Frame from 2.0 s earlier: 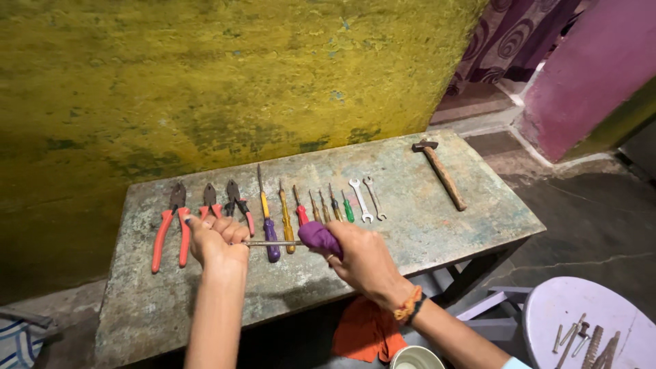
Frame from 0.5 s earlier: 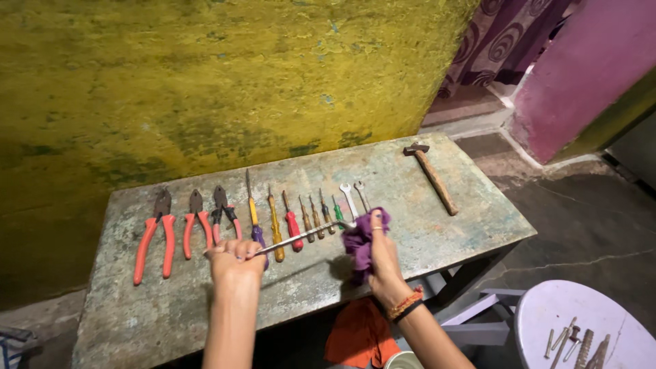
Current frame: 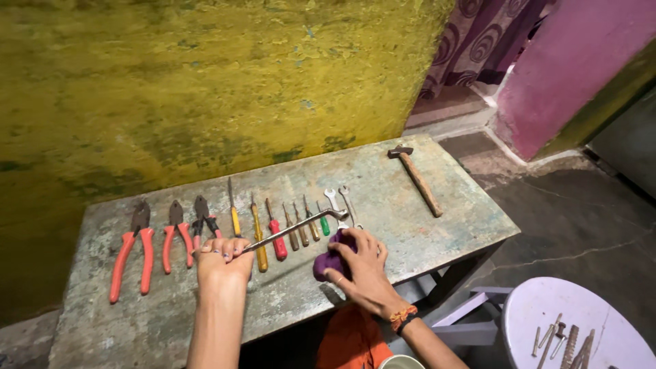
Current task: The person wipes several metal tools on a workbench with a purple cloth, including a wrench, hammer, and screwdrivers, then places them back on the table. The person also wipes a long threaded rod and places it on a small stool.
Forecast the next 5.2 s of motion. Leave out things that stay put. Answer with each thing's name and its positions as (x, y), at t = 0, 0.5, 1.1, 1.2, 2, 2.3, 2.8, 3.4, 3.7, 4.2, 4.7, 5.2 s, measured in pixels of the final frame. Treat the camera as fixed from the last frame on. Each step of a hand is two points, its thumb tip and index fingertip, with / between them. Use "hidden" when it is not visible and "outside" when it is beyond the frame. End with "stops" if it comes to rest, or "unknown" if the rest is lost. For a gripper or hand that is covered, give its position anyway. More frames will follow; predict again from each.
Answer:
purple cloth: (332, 260) (344, 270) stops
long offset ring wrench: (287, 231) (314, 230) (367, 223) (368, 221) (426, 198) (449, 176) (441, 175) (440, 173) (438, 172) (447, 187) stops
left hand: (198, 237)/(208, 252) (233, 215)/(249, 225) (300, 178)/(319, 188) (305, 177)/(324, 187) (392, 241)/(386, 244) (389, 247)/(383, 251) (388, 248)/(381, 253) (382, 244)/(376, 250) (381, 244)/(375, 249) (397, 226)/(387, 231) (480, 249)/(473, 248) (544, 299)/(534, 298)
right hand: (327, 273)/(335, 246) (375, 241)/(374, 224) (400, 240)/(399, 222) (401, 241)/(401, 223) (444, 227)/(443, 219) (462, 203)/(462, 197) (454, 195)/(456, 191) (451, 195)/(461, 186) (452, 192)/(472, 186) (465, 211)/(490, 199) (575, 309)/(580, 297) outside

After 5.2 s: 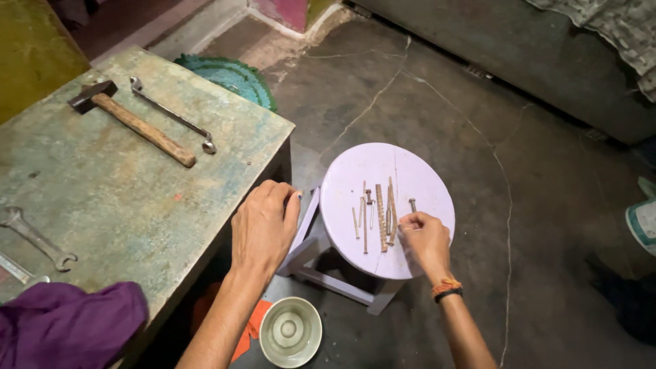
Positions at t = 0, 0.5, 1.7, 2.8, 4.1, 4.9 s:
purple cloth: (70, 326) (70, 326) (70, 326) (70, 326) (70, 326) (105, 297)
thick ribbed metal rod: (381, 217) (378, 216) (310, 230) (204, 237) (92, 269) (2, 334)
thin bent rusty rod: (394, 210) (394, 210) (394, 210) (290, 175) (208, 213) (198, 214)
left hand: (297, 193)/(292, 196) (319, 205)/(312, 207) (316, 218)/(323, 226) (206, 222)/(224, 216) (91, 258)/(110, 242) outside/(28, 302)
right hand: (405, 226)/(404, 223) (375, 233)/(389, 232) (402, 223)/(403, 217) (305, 187)/(304, 180) (235, 196)/(208, 190) outside/(26, 329)

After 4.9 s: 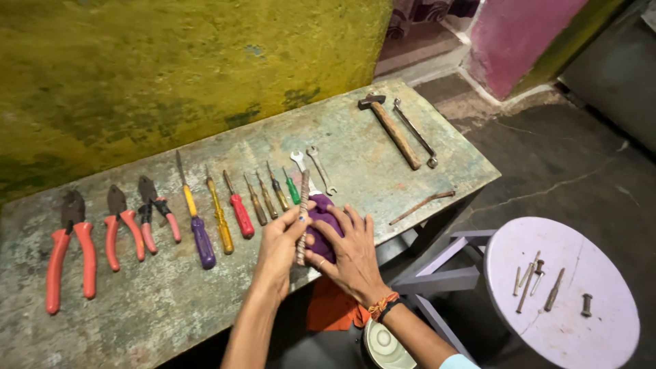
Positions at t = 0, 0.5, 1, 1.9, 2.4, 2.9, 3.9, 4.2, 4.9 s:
purple cloth: (322, 228) (348, 232) (327, 246) (304, 245) (258, 223) (247, 234) (236, 222) (285, 256) (286, 248)
thick ribbed metal rod: (302, 216) (282, 204) (296, 204) (237, 216) (232, 208) (211, 217) (206, 214) (210, 222) (208, 213)
left hand: (305, 215)/(315, 206) (284, 193)/(295, 189) (261, 160)/(277, 167) (197, 145)/(192, 188) (162, 161)/(186, 184) (146, 158)/(165, 189) (139, 180)/(158, 200) (141, 152)/(154, 194) (136, 132)/(151, 176)
right hand: (306, 257)/(317, 220) (352, 214)/(362, 215) (318, 225)/(312, 222) (264, 218)/(259, 240) (243, 232)/(252, 221) (228, 243)/(231, 235) (220, 243)/(226, 227) (232, 239)/(224, 253) (235, 215)/(233, 243)

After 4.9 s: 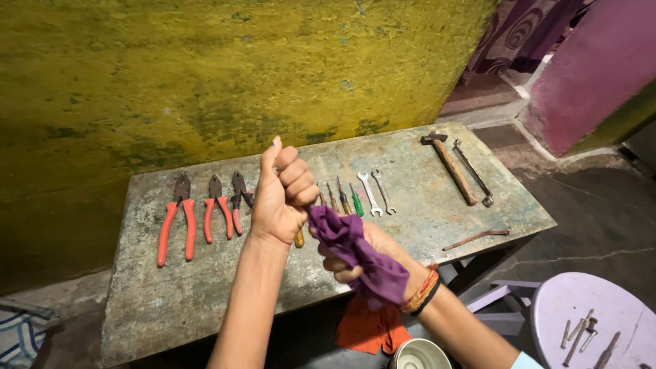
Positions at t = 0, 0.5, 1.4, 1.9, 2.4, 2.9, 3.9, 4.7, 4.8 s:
purple cloth: (355, 253) (325, 232) (339, 250) (316, 219) (326, 243) (348, 246) (348, 220) (344, 210) (354, 229)
thick ribbed metal rod: (310, 209) (307, 208) (296, 204) (302, 205) (303, 209) (306, 216) (314, 204) (306, 208) (308, 206)
left hand: (274, 139)/(274, 173) (259, 163)/(271, 186) (259, 139)/(262, 170) (249, 173)/(266, 189) (262, 158)/(272, 181) (252, 175)/(268, 195) (248, 193)/(261, 206) (244, 194)/(257, 203) (250, 190)/(260, 200)
right hand: (330, 214)/(322, 237) (316, 226)/(322, 222) (318, 216)/(310, 227) (313, 224)/(319, 215) (318, 226)/(317, 220) (335, 207)/(328, 222) (353, 198)/(356, 185) (347, 221)/(341, 202) (348, 217)/(345, 200)

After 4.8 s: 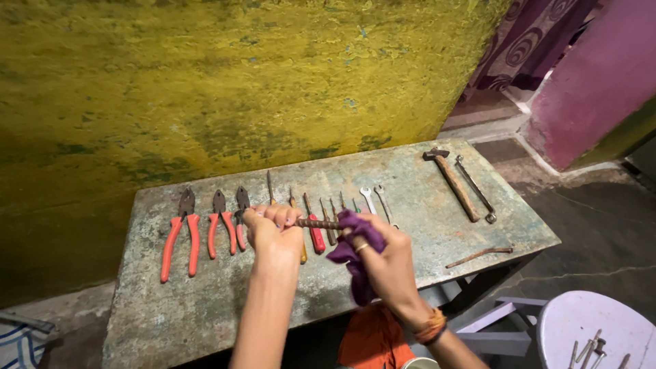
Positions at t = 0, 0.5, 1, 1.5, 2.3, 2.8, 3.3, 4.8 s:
purple cloth: (357, 249) (345, 231) (367, 263) (349, 256) (351, 279) (334, 254) (367, 294) (357, 306)
thick ribbed metal rod: (311, 223) (307, 224) (310, 224) (310, 230) (310, 233) (305, 233) (310, 236) (311, 247)
left hand: (253, 207)/(263, 217) (239, 203)/(256, 214) (246, 200)/(258, 216) (248, 195)/(264, 212) (257, 183)/(269, 205) (244, 191)/(262, 211) (258, 167)/(263, 196) (265, 172)/(271, 203)
right hand: (350, 237)/(347, 220) (350, 248)/(345, 217) (351, 232)/(339, 223) (343, 248)/(340, 232) (338, 254)/(330, 248) (337, 267)/(331, 236) (338, 251)/(323, 258) (334, 275)/(322, 265)

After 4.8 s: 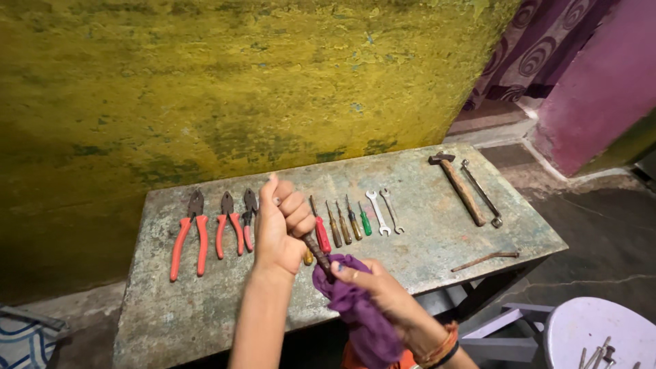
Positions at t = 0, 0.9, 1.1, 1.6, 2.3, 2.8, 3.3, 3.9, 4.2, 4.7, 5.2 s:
purple cloth: (359, 307) (347, 284) (356, 270) (384, 245) (356, 256) (358, 250) (361, 255) (367, 265) (356, 238) (376, 246) (361, 252)
thick ribbed metal rod: (315, 249) (307, 239) (309, 236) (347, 228) (368, 201) (343, 226) (342, 233) (336, 231) (332, 220) (331, 238) (341, 237)
left hand: (271, 175)/(275, 206) (250, 192)/(262, 218) (248, 208)/(264, 227) (317, 236)/(321, 231) (328, 242)/(329, 238) (332, 212)/(345, 214) (314, 206)/(323, 198) (292, 185)/(310, 199) (292, 176)/(310, 190) (285, 181)/(300, 198) (302, 186)/(320, 204)
right hand: (337, 276)/(325, 267) (332, 258)/(326, 259) (349, 246)/(343, 237) (394, 214)/(386, 211) (360, 225)/(353, 224) (351, 260)/(359, 230) (359, 256)/(360, 241) (358, 228)/(351, 237) (350, 227)/(352, 216) (388, 205)/(373, 213) (357, 246)/(371, 217)

